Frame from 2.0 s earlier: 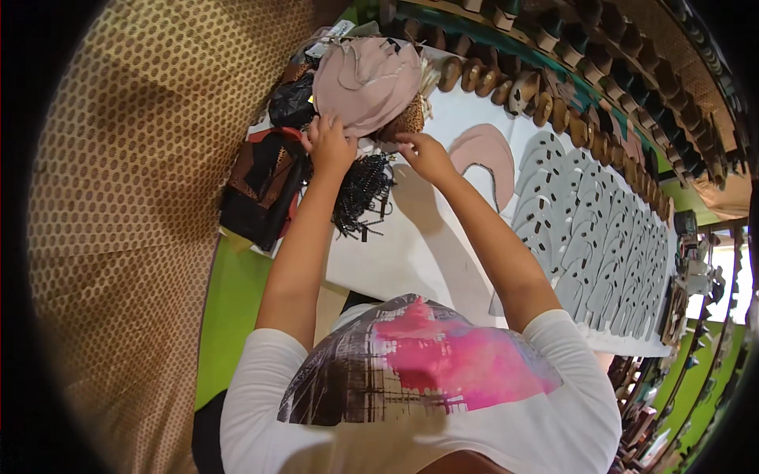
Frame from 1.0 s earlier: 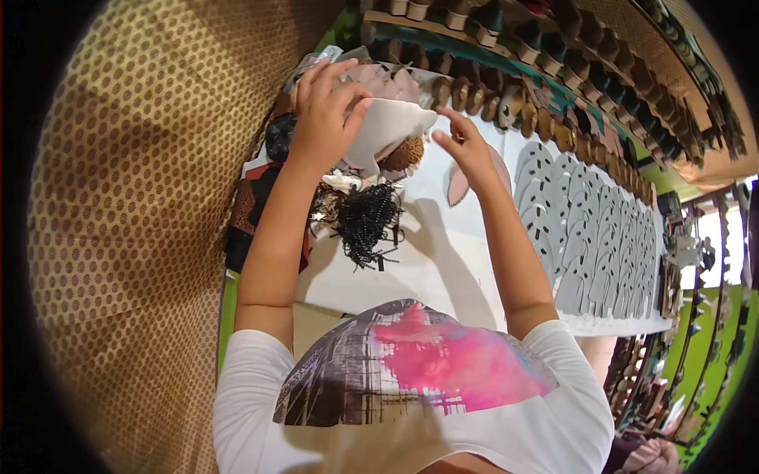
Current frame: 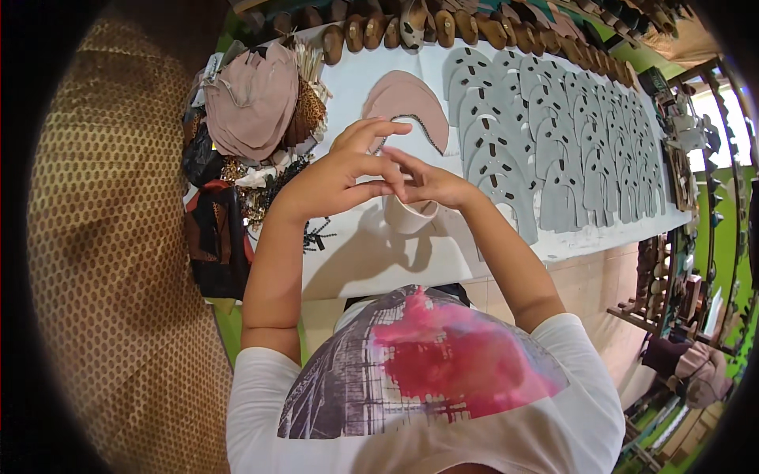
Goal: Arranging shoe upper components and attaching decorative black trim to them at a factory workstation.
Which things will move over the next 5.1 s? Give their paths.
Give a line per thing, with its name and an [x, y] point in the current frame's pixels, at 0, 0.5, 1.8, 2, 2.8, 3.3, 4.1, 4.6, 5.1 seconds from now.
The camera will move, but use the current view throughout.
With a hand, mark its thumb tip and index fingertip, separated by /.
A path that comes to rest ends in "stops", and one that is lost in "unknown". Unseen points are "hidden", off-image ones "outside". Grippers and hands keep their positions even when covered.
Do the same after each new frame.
pink U-shaped shoe upper: [409, 216] [391, 170] stops
black beaded trim strip: hidden hidden hidden hidden hidden [280, 177] [309, 168] [378, 197] [389, 242]
left hand: [387, 194]/[393, 189] [349, 173]/[349, 167] [389, 186]/[378, 161] [399, 196]/[387, 166] [349, 192]/[342, 178] [289, 173]/[287, 175] [299, 175]/[299, 167] [365, 199]/[363, 196] [361, 229]/[362, 222]
right hand: [398, 197]/[381, 166] [400, 167]/[400, 164] [418, 184]/[422, 163] [404, 202]/[412, 169] [413, 180]/[418, 155] [407, 175]/[405, 156] [314, 170]/[309, 180] [384, 199]/[388, 194] [397, 238]/[396, 237]

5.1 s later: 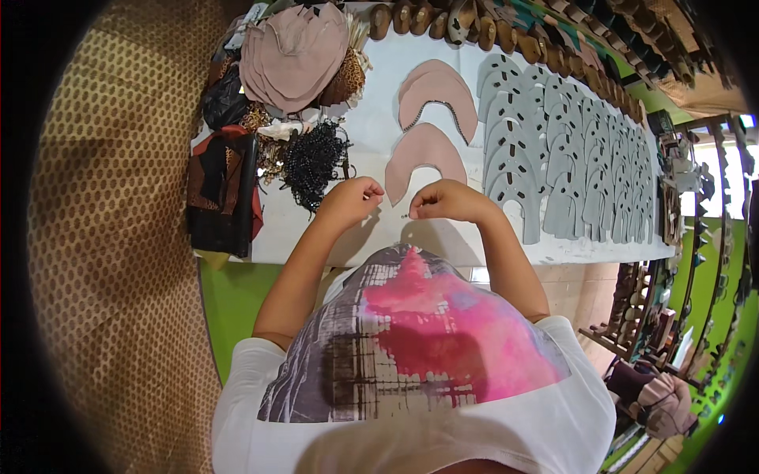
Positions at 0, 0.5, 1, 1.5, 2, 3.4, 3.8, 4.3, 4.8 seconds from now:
black beaded trim strip: [408, 216] [396, 201] [397, 201] [399, 201] [401, 195] [408, 185] [410, 181] [410, 174] [414, 169]
left hand: [379, 199]/[380, 194] [380, 209]/[389, 201] [387, 210]/[389, 208] [383, 212]/[389, 203] [383, 216]/[390, 201] [398, 215]/[400, 196] [401, 210]/[402, 189] [403, 209]/[405, 187] [410, 202]/[409, 186]
right hand: [417, 213]/[414, 213] [401, 202]/[401, 202] [399, 201]/[402, 199] [403, 204]/[413, 200] [408, 193]/[413, 189] [413, 181]/[417, 176] [415, 182]/[421, 174] [415, 170]/[419, 168] [416, 169]/[424, 160]

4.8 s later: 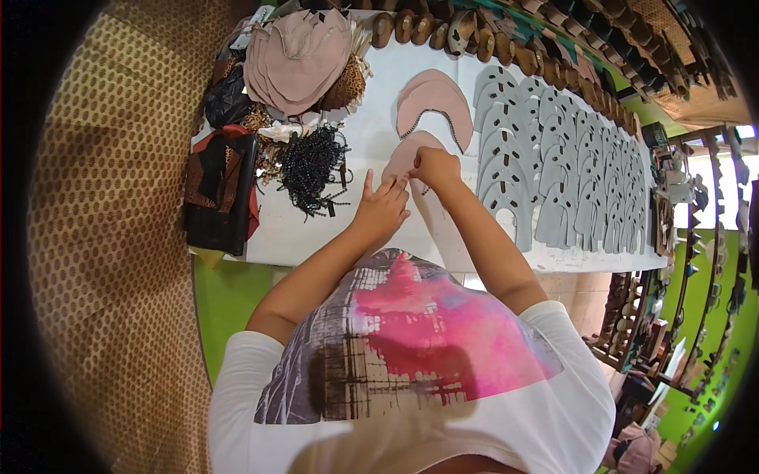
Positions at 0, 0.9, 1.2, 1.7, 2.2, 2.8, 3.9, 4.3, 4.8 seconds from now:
black beaded trim strip: [409, 177] [421, 170] [420, 169] [423, 169] [424, 171] [428, 172] [434, 178] stops
left hand: [405, 208]/[404, 193] [413, 208]/[412, 180] [414, 208]/[412, 178] [413, 205]/[412, 175] [419, 203]/[413, 175] [428, 203]/[422, 171] [431, 205]/[432, 178] stops
right hand: [411, 176]/[420, 168] [434, 167]/[437, 164] [431, 169]/[429, 162] [434, 169]/[432, 164] [435, 173]/[433, 169] [436, 176]/[435, 170] [448, 193]/[446, 188] [444, 201]/[445, 197] [445, 211]/[444, 206]

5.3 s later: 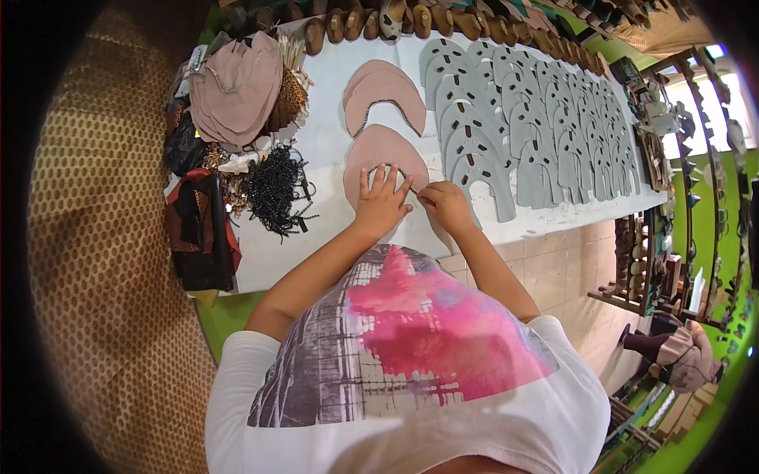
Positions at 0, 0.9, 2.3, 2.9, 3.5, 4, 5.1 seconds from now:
pink U-shaped shoe upper: [383, 145] [383, 145] [383, 145] [379, 121] [376, 98] stops
black beaded trim strip: [397, 171] [391, 166] [381, 163] [383, 139] [380, 115] stops
left hand: [408, 207]/[411, 177] [407, 208]/[402, 172] [379, 198]/[356, 167] [344, 143]/[340, 144] [343, 143]/[335, 145] [312, 154]/[302, 145] [239, 120]/[235, 119]
right hand: [422, 199]/[421, 195] [431, 195]/[427, 189] [395, 190]/[402, 160] [418, 126]/[418, 124] [413, 131]/[412, 116] [389, 162]/[385, 150] [268, 129]/[267, 115]

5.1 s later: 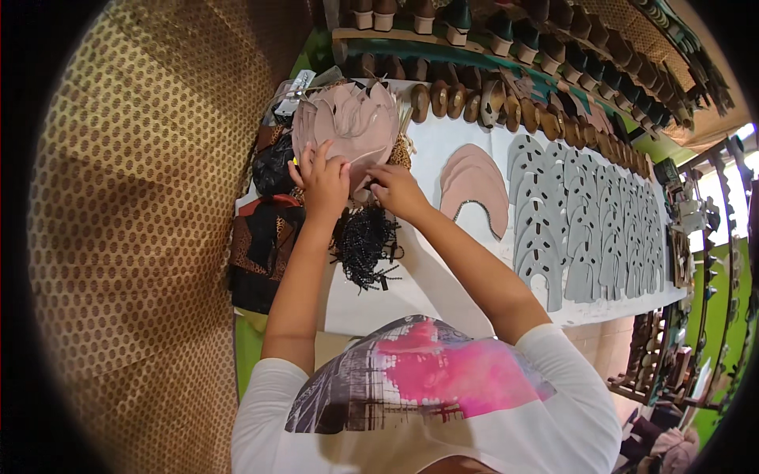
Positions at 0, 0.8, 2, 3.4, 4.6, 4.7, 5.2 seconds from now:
pink U-shaped shoe upper: [353, 152] [374, 83] [434, 232] [448, 242] stops
left hand: [346, 167]/[342, 164] [335, 67]/[331, 65] [428, 202]/[438, 193] [443, 270]/[441, 241] [348, 220]/[343, 218] [348, 216]/[342, 215] [352, 181]/[346, 179]
right hand: [370, 184]/[369, 170] [365, 168]/[360, 156] [458, 232]/[451, 226] [446, 274]/[463, 245] [463, 272]/[475, 240] [466, 269]/[478, 239] [433, 233]/[434, 210]

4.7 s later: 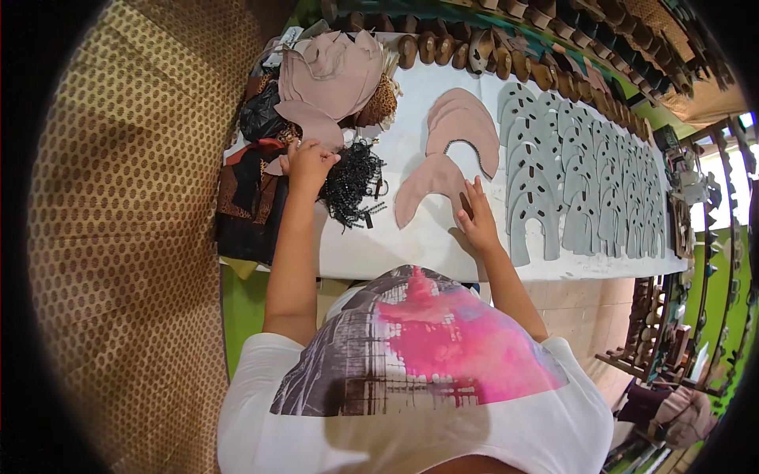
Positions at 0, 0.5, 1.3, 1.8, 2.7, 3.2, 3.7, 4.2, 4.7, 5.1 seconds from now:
black beaded trim strip: hidden [339, 130] [332, 113] [336, 107] [427, 190] [415, 210] [412, 219] [403, 226] stops
left hand: [333, 158]/[327, 157] [332, 111]/[328, 111] [319, 80]/[314, 81] [315, 65]/[311, 65] [411, 192]/[412, 184] [406, 214]/[405, 214] [408, 218]/[406, 219] [389, 233]/[395, 225] [387, 235]/[397, 225] [394, 236]/[398, 231]
right hand: [456, 210]/[468, 181] [417, 165]/[419, 143] [337, 146]/[330, 117] [348, 138]/[338, 118] [433, 190]/[432, 195] [418, 221]/[414, 199] [413, 224]/[411, 219] [411, 224]/[412, 225] [407, 226]/[410, 226] [405, 228]/[412, 225]

